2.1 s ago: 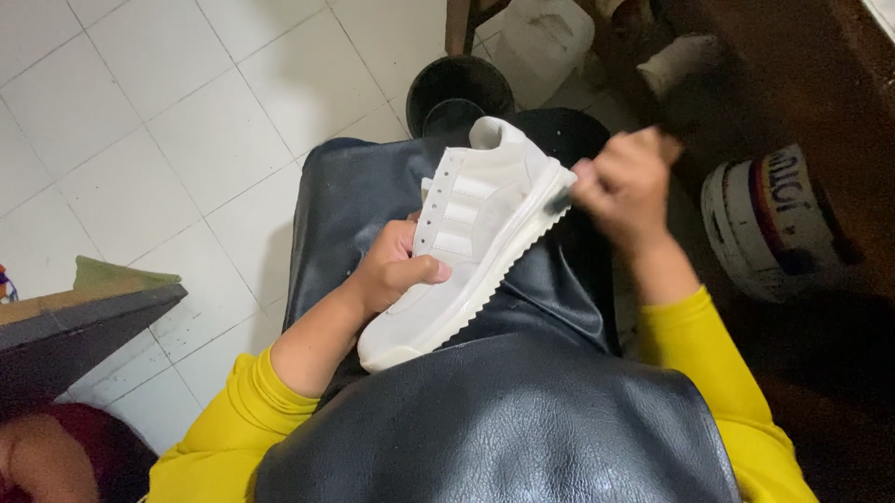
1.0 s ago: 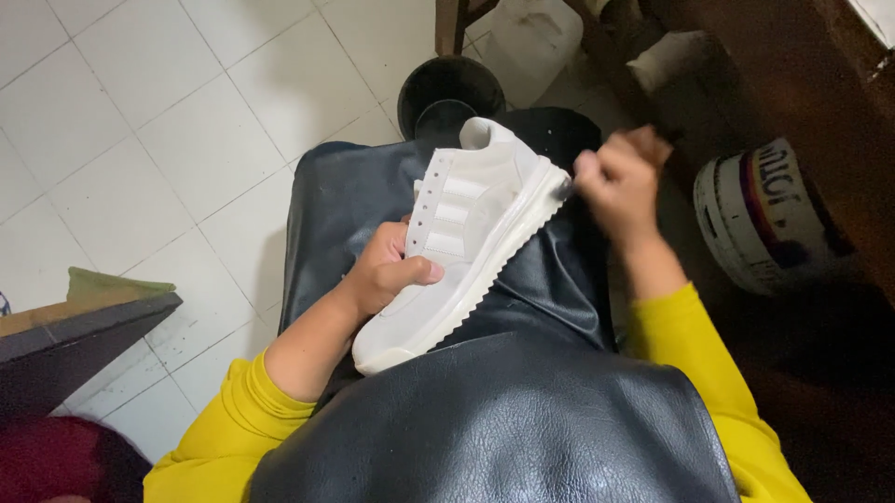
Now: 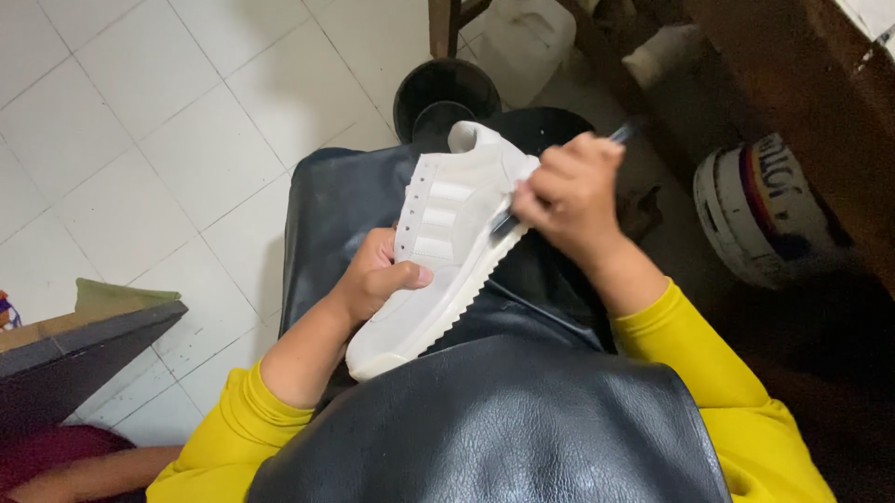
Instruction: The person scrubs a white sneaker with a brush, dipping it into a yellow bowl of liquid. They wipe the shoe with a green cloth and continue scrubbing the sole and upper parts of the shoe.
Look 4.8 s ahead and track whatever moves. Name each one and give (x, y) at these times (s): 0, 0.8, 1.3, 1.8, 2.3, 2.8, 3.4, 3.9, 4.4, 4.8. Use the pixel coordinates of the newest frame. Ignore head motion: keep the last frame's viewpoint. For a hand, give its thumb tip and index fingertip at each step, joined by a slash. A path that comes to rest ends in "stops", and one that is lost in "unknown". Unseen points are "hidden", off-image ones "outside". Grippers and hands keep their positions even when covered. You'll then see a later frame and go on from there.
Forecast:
white sneaker: (447, 249) (447, 249) (452, 248) (460, 230) (460, 235) (445, 224) (442, 246) (441, 257) (434, 265) (434, 252)
black long-handled brush: (559, 182) (578, 161) (600, 147) (625, 158) (639, 146) (581, 198) (581, 237) (612, 188) (599, 163) (571, 185)
left hand: (435, 274)/(428, 278) (431, 274)/(425, 277) (433, 269)/(426, 275) (423, 279)/(405, 280) (401, 300)/(397, 293) (436, 245)/(413, 202) (467, 221)/(405, 234) (441, 228)/(398, 256) (440, 246)/(392, 267) (441, 243)/(393, 266)
right hand: (538, 157)/(558, 182) (538, 155)/(558, 180) (549, 153)/(565, 180) (601, 128)/(591, 152) (611, 121)/(566, 124) (570, 152)/(531, 181) (508, 218)/(564, 254) (534, 174)/(571, 216) (519, 170)/(557, 206) (507, 172)/(549, 209)

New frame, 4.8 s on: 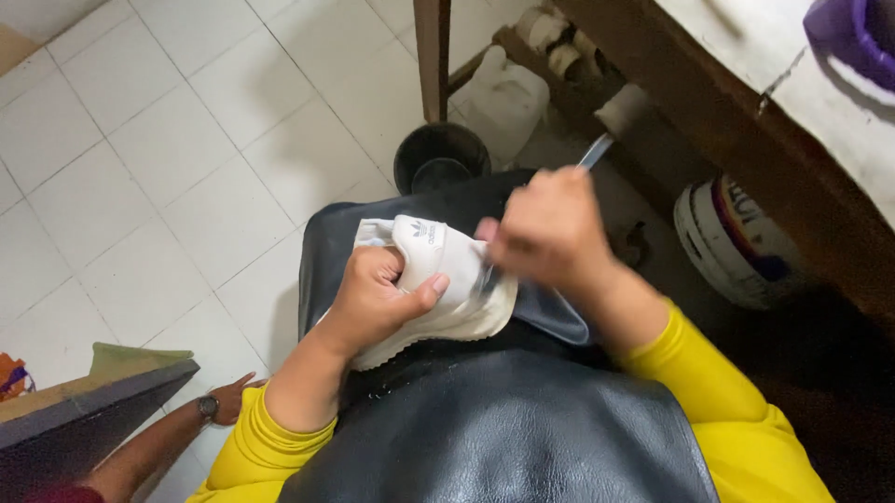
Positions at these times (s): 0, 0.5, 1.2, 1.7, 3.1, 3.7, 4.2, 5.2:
white sneaker: (434, 284) (432, 290) (423, 296) (423, 285) (419, 218) (392, 204) (385, 217) (383, 209)
black long-handled brush: (543, 217) (542, 227) (533, 255) (535, 232) outside outside hidden hidden
green cloth: hidden hidden hidden hidden outside (449, 216) (465, 209) (427, 216)
left hand: (439, 275)/(398, 298) (450, 287)/(410, 303) (454, 307)/(421, 316) (442, 289)/(424, 294) (413, 205)/(414, 187) (464, 208)/(420, 179) (454, 244)/(412, 229) (354, 165)/(328, 135)
right hand: (489, 210)/(527, 238) (487, 235)/(520, 258) (481, 256)/(516, 271) (488, 231)/(519, 244) outside (466, 161)/(452, 114) (484, 196)/(461, 154) (420, 237)/(398, 228)

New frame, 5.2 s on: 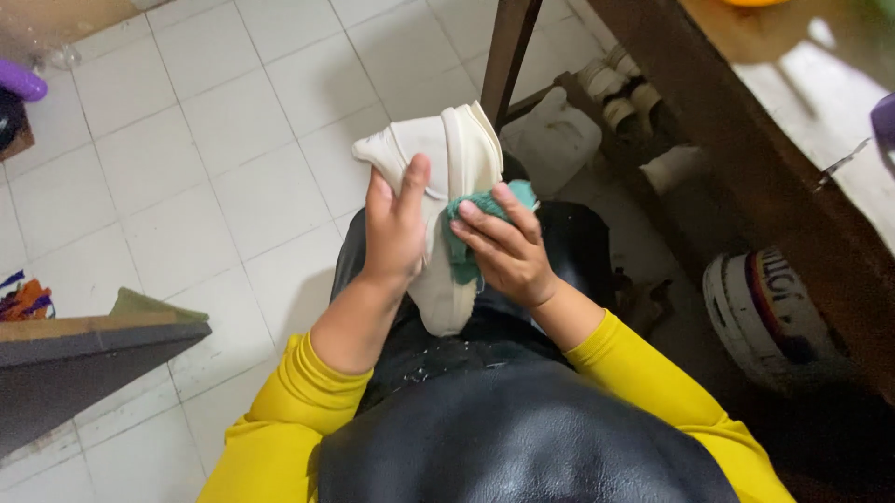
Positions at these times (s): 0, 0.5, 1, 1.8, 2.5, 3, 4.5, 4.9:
white sneaker: (442, 210) (429, 219) (420, 227) (449, 219) (473, 228) (477, 240) (441, 202) (441, 204)
green cloth: (482, 224) (489, 260) (469, 258) (502, 315) (562, 248) (547, 210) (494, 199) (516, 194)
left hand: (427, 165)/(408, 134) (445, 207)/(409, 194) (408, 158)/(401, 163) (401, 164)/(409, 164) (414, 197)/(443, 205) (476, 260)/(462, 265) (411, 180)/(460, 175) (398, 181)/(446, 170)
right hand: (472, 241)/(453, 229) (492, 241)/(470, 233) (485, 260)/(456, 259) (505, 324)/(499, 289) (588, 232)/(615, 153) (541, 192)/(517, 161) (488, 240)/(481, 211) (514, 224)/(506, 197)

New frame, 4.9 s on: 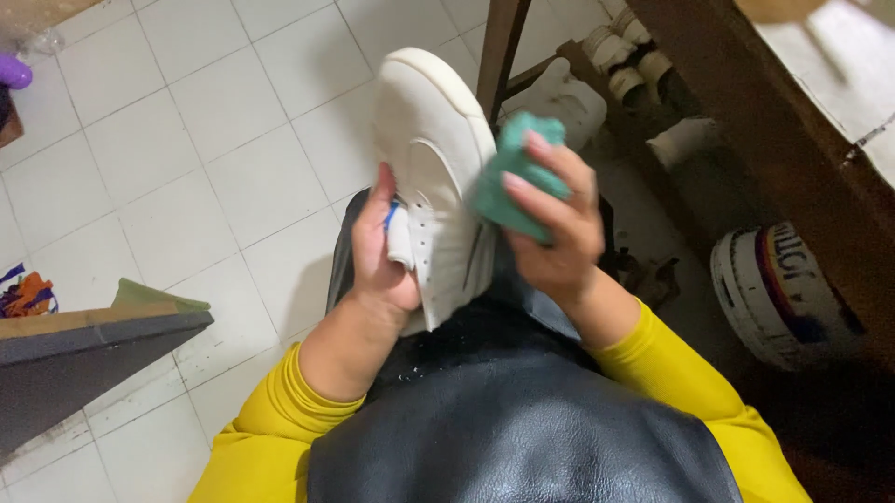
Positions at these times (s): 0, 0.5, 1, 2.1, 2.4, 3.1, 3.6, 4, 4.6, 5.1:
white sneaker: (435, 189) (396, 166) (392, 173) (410, 183) (424, 186) (504, 201) (551, 244) (556, 228) (550, 183) (546, 205)
green cloth: (515, 177) (465, 275) (556, 187) (561, 201) hidden hidden hidden hidden hidden hidden
left hand: (388, 166)/(440, 152) (338, 148)/(389, 125) (338, 149)/(377, 126) (366, 150)/(412, 139) (384, 156)/(429, 151) (510, 162)/(527, 192) (535, 194)/(574, 234) (487, 295)/(498, 256) (515, 276)/(529, 242) (549, 277)/(543, 258)
right hand: (513, 210)/(504, 180) (467, 278)/(448, 266) (554, 208)/(547, 202) (527, 174)/(510, 178) outside (499, 273)/(514, 210) (541, 245)/(556, 221) (625, 144)/(609, 153) (613, 61)/(600, 80) (533, 147)/(538, 137)

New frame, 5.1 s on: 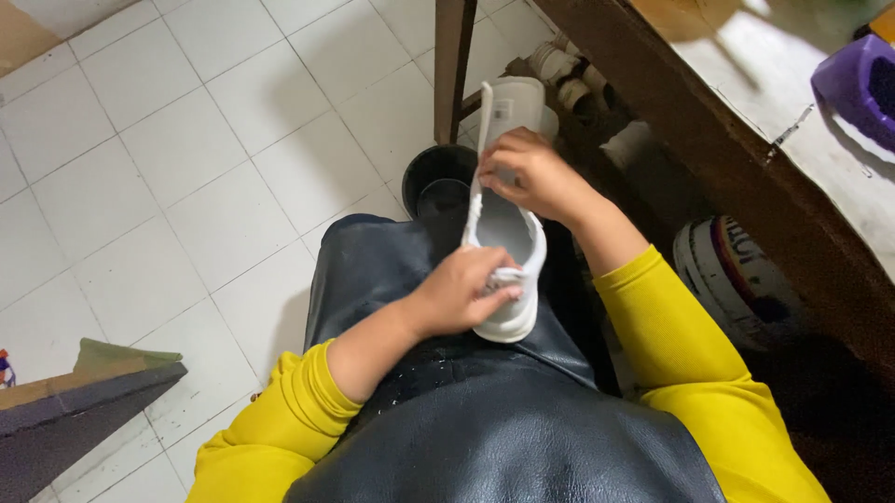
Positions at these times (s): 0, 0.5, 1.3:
white sneaker: (508, 224) (516, 234) (569, 262)
left hand: (519, 294)/(511, 275) (528, 339)/(521, 293) (555, 354)/(563, 313)
right hand: (489, 168)/(492, 159) (496, 190)/(489, 161) (847, 40)/outside

